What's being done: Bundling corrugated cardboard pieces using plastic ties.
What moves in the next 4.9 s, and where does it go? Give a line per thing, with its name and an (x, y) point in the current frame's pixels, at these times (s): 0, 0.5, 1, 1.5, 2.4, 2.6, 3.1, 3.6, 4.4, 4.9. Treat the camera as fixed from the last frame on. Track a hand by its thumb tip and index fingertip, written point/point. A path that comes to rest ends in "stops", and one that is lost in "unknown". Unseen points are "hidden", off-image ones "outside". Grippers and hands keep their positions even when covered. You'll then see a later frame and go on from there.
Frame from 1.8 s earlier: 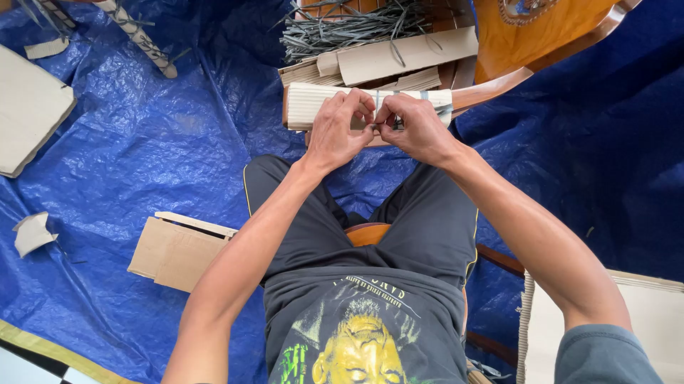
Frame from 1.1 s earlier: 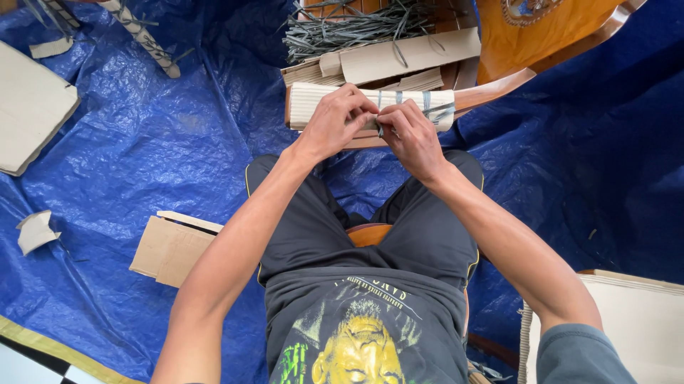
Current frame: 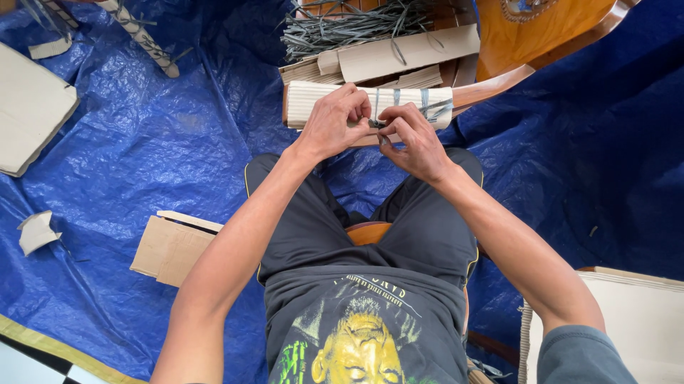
grey plastic tie: (377, 119) (378, 118) (363, 129) stops
grey plastic tie: hidden hidden hidden hidden hidden hidden (389, 19) (403, 16) (482, 160) (351, 214)
left hand: (364, 122)/(361, 116) (364, 115)/(365, 106) (372, 106)/(373, 90) (367, 120)/(379, 81) (394, 37)/(391, 28) (407, 40)/(396, 38) (387, 11)/(389, 9) (400, 23)/(409, 12) (326, 116)/(329, 103) (345, 140)/(331, 97)
right hand: (384, 142)/(386, 133) (382, 145)/(383, 136) (440, 44)/(439, 53) (429, 44)/(431, 56) (423, 44)/(429, 55) (425, 45)/(428, 55) (421, 49)/(426, 59) (428, 48)/(420, 59) (482, 162)/(456, 159) (350, 171)/(347, 173)

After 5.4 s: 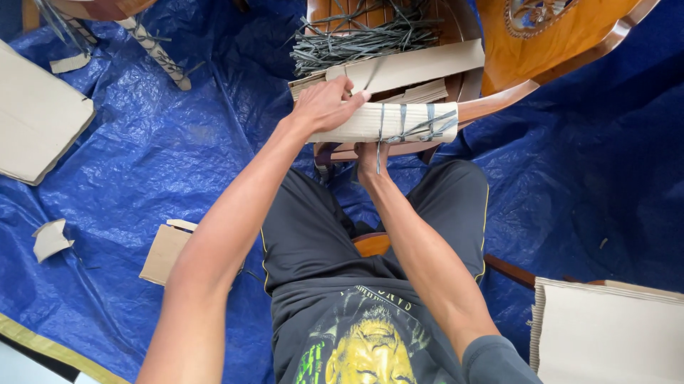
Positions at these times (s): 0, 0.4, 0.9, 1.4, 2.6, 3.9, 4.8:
grey plastic tie: (366, 87) (354, 86) (380, 84) (360, 55) (349, 112) (360, 144) (359, 134)
left hand: (366, 95)/(348, 88) (373, 97)/(361, 103) (387, 94)/(371, 107) (363, 42)/(364, 65) (308, 81)/(327, 103) (362, 139)/(359, 127) (354, 129)/(354, 143)
right hand: (363, 123)/(363, 129) (368, 126)/(363, 124) (371, 127)/(371, 122) (366, 139)/(361, 144) (350, 108)/(350, 101) (362, 134)/(362, 127) (371, 141)/(369, 133)

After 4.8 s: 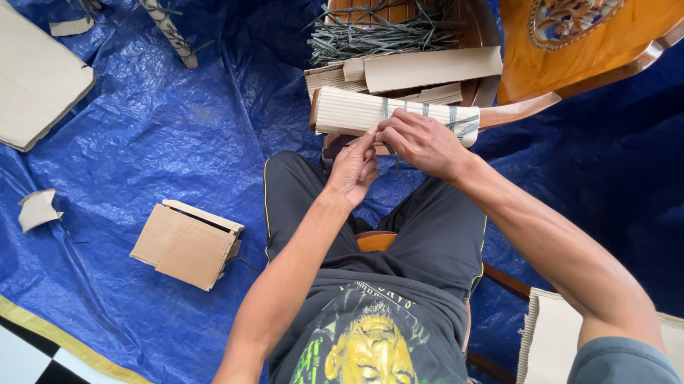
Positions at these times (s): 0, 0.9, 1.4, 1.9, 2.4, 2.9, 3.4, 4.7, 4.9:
left hand: (371, 131)/(369, 145) (357, 144)/(365, 146) (361, 157)/(365, 157) (337, 108)/(342, 103) (369, 114)/(362, 117) (370, 135)/(370, 145) (374, 148)/(373, 157) (371, 111)/(363, 111) (363, 124)/(359, 123)
right hand: (388, 145)/(387, 137) (387, 113)/(392, 110) (379, 152)/(377, 138) (378, 146)/(375, 140) (379, 145)/(379, 141) (375, 159)/(374, 151) (379, 145)/(377, 136) (378, 145)/(377, 139) (381, 134)/(383, 132)

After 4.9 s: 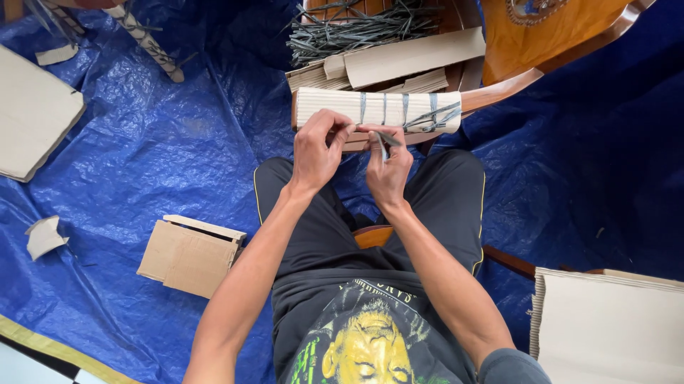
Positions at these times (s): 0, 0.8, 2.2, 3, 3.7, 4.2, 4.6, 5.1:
grey plastic tie: hidden hidden hidden hidden hidden hidden (365, 54) (375, 7)
left hand: (350, 125)/(346, 124) (360, 123)/(355, 114) (366, 125)/(361, 103) (358, 120)/(355, 114) (335, 89)/(337, 84) (344, 74)/(333, 83) (341, 83)/(334, 93) (341, 85)/(335, 93)
right hand: (370, 133)/(371, 131) (361, 126)/(362, 120) (368, 131)/(374, 114) (362, 133)/(372, 132) (389, 148)/(395, 151) (408, 42)/(410, 44) (370, 58)/(368, 52) (383, 9)/(382, 18)

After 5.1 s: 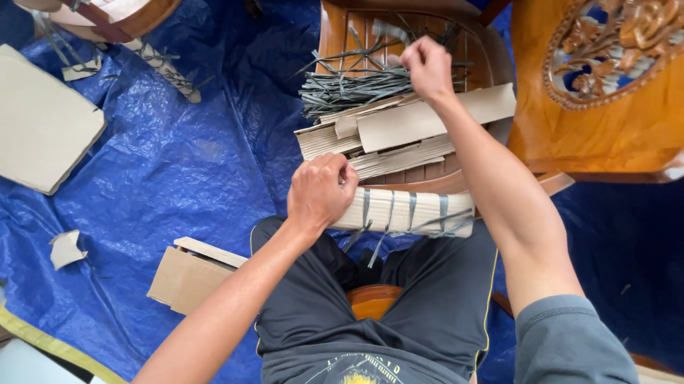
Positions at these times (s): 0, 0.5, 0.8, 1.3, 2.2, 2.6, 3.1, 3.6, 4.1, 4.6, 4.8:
grey plastic tie: (401, 45) (678, 90) (612, 159) (584, 137) (384, 244) (366, 218) (326, 228) (336, 226) (359, 164) (339, 234) (338, 239)
left hand: (350, 166)/(344, 172) (358, 158)/(349, 164) (370, 162)/(354, 169) (373, 238)/(367, 187) (366, 233)/(349, 187) (366, 234)/(348, 187) (360, 200)/(348, 178) (362, 158)/(349, 155) (364, 167)/(360, 169) (343, 220)/(339, 213) (337, 234)/(339, 228)
right hand: (410, 48)/(408, 57) (661, 99)/(632, 99) (606, 165)/(625, 172) (604, 141)/(633, 136) (398, 234)/(385, 239) (366, 214)/(357, 211) (323, 228)/(318, 227) (345, 218)/(341, 215) (347, 220)/(341, 223) (341, 257)/(336, 257) (342, 260)/(345, 259)

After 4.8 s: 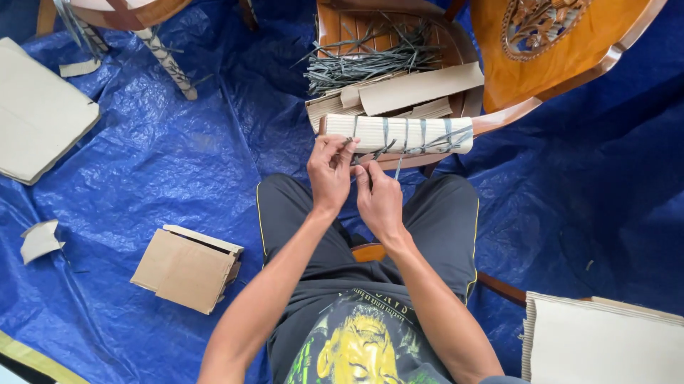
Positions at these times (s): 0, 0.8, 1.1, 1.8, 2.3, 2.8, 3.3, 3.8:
grey plastic tie: (354, 151) (350, 151) (348, 154) (342, 156) (344, 146) (344, 152) (340, 151) (341, 161)
left hand: (353, 145)/(354, 142) (346, 164)/(348, 157) (345, 164)/(343, 160) (340, 161)/(337, 154) (344, 147)/(339, 142) (338, 161)/(335, 158) (347, 166)/(338, 154) (345, 161)/(343, 152)
right hand: (357, 168)/(358, 173) (344, 160)/(355, 163) (359, 141)/(358, 147) (353, 152)/(351, 147) (351, 157)/(351, 151) (345, 151)/(353, 149) (346, 152)/(352, 149) (348, 162)/(349, 157)

